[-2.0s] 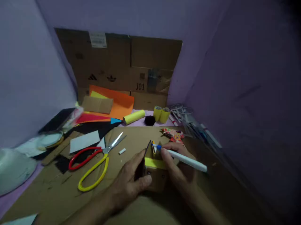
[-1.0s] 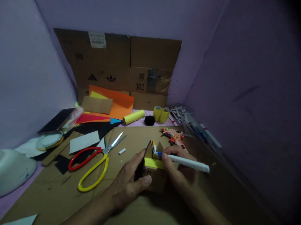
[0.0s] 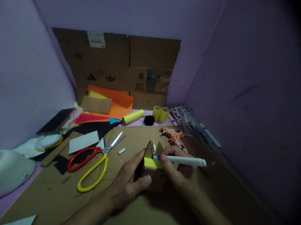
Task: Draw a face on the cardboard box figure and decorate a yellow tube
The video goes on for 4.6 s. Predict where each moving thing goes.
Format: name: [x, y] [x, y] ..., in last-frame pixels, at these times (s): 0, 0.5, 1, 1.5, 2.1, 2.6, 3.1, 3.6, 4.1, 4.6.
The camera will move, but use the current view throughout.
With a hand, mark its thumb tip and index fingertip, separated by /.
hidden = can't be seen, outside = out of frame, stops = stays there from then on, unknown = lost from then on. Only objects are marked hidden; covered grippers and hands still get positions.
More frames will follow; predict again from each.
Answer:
white marker with blue tip: [181, 160] [183, 160] [193, 155] [185, 157] [185, 157] [185, 159] [183, 160] [181, 161] [186, 159] [189, 158]
left hand: [153, 177]/[153, 148] [154, 178]/[153, 148] [152, 174]/[150, 152] [154, 178]/[152, 155] [152, 178]/[151, 153] [153, 179]/[152, 154] [152, 179]/[151, 154] [152, 179]/[151, 155] [153, 179]/[152, 153] [154, 180]/[152, 152]
right hand: [163, 153]/[162, 160] [164, 151]/[162, 155] [173, 145]/[172, 149] [167, 147]/[166, 148] [166, 147]/[165, 148] [166, 149]/[165, 153] [163, 152]/[163, 157] [162, 155]/[162, 161] [165, 150]/[165, 156] [170, 146]/[168, 149]

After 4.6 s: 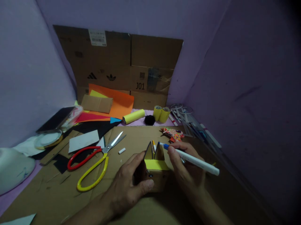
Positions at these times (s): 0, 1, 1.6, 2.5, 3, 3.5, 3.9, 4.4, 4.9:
white marker with blue tip: [190, 159] [183, 162] [193, 159] [193, 158] [195, 157] stops
right hand: [171, 147]/[169, 150] [164, 155]/[164, 162] [171, 147]/[170, 149] [171, 147]/[169, 150] [174, 144]/[172, 147] [173, 144]/[172, 146] [172, 145]/[171, 147] [172, 146]/[171, 149] [174, 147]/[173, 152]

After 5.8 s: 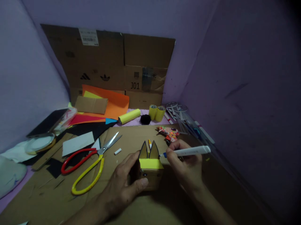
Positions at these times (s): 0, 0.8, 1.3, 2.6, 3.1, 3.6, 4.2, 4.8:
cardboard box figure with pointed ears: [150, 170] [150, 170] [151, 170] [150, 170] [146, 166] [147, 167] [140, 162] [138, 164]
white marker with blue tip: [185, 152] [190, 154] [186, 153] [196, 149] [188, 149] [188, 143] [172, 148] [163, 154]
left hand: [148, 180]/[149, 155] [148, 179]/[147, 154] [148, 179]/[148, 154] [145, 179]/[140, 149] [143, 173]/[138, 146] [144, 172]/[139, 146] [137, 165]/[130, 142] [136, 169]/[131, 144]
right hand: [169, 149]/[170, 156] [169, 145]/[168, 147] [166, 145]/[165, 147] [176, 139]/[173, 142] [173, 137]/[170, 133] [174, 134]/[168, 131] [160, 147]/[161, 135] [170, 159]/[153, 144]

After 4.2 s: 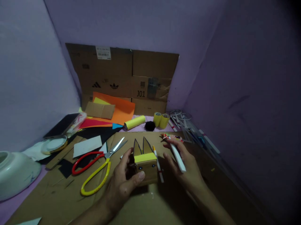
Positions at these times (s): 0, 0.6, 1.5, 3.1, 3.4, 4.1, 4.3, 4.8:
cardboard box figure with pointed ears: [146, 167] [145, 168] [168, 154] [189, 145] [184, 148] [185, 140] [177, 141] [129, 142]
white marker with blue tip: [176, 155] [168, 161] [170, 168] stops
scissors with red and yellow handles: [102, 161] [102, 161] [103, 159] [118, 150] [124, 160] [109, 157] stops
left hand: [144, 169]/[136, 147] [142, 172]/[137, 149] [101, 169]/[107, 161] [123, 155]/[123, 148] [120, 170]/[132, 151] [112, 159]/[116, 147] [113, 157]/[113, 146] [128, 152]/[120, 134]
right hand: [165, 153]/[165, 142] [174, 167]/[158, 150] [172, 161]/[162, 140] [198, 148]/[181, 128] [193, 153]/[175, 132] [195, 141]/[187, 132] [187, 138]/[176, 135] [136, 146]/[120, 155]

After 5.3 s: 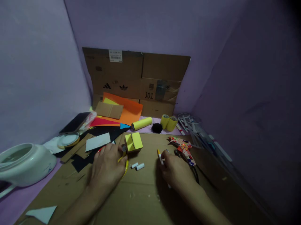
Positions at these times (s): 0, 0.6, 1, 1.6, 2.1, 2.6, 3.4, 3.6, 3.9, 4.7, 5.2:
cardboard box figure with pointed ears: [134, 143] [134, 143] [134, 143] [134, 142] [154, 166] [174, 156] [178, 153] [180, 152] [182, 150] [182, 152] [180, 153]
scissors with red and yellow handles: [120, 157] [120, 157] [120, 157] [120, 157] [120, 157] [120, 153] [122, 157] [123, 159] [136, 166] [131, 169] [134, 171]
white marker with orange tip: [162, 164] [161, 168] [158, 175] [161, 153] [160, 179] stops
small white marker cap: [135, 165] [138, 165] [145, 173] [152, 149] [145, 163] [145, 163] [145, 163] [145, 163] hidden hidden hidden
left hand: [126, 156]/[124, 153] [134, 163]/[137, 166] [140, 171]/[145, 177] [134, 150]/[125, 130] [151, 175]/[149, 148] [115, 163]/[121, 150] unknown
right hand: [165, 164]/[161, 160] [169, 175]/[156, 169] [166, 183]/[151, 178] [166, 157]/[159, 152] [167, 163]/[160, 149] [174, 153]/[180, 145] [178, 151]/[185, 141] [179, 152]/[188, 141] [179, 154]/[192, 141] [178, 155]/[192, 140] [175, 161]/[191, 143]

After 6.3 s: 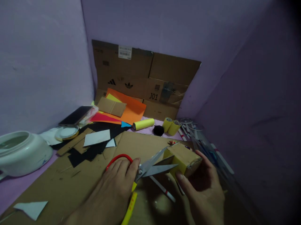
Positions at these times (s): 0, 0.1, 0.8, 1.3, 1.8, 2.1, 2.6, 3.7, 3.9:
left hand: [123, 179]/[140, 161] [123, 178]/[140, 162] [123, 175]/[139, 161] [125, 176]/[139, 160] [123, 174]/[138, 160] [125, 175]/[138, 160] [125, 172]/[137, 159] [119, 177]/[137, 160] [121, 177]/[138, 160]

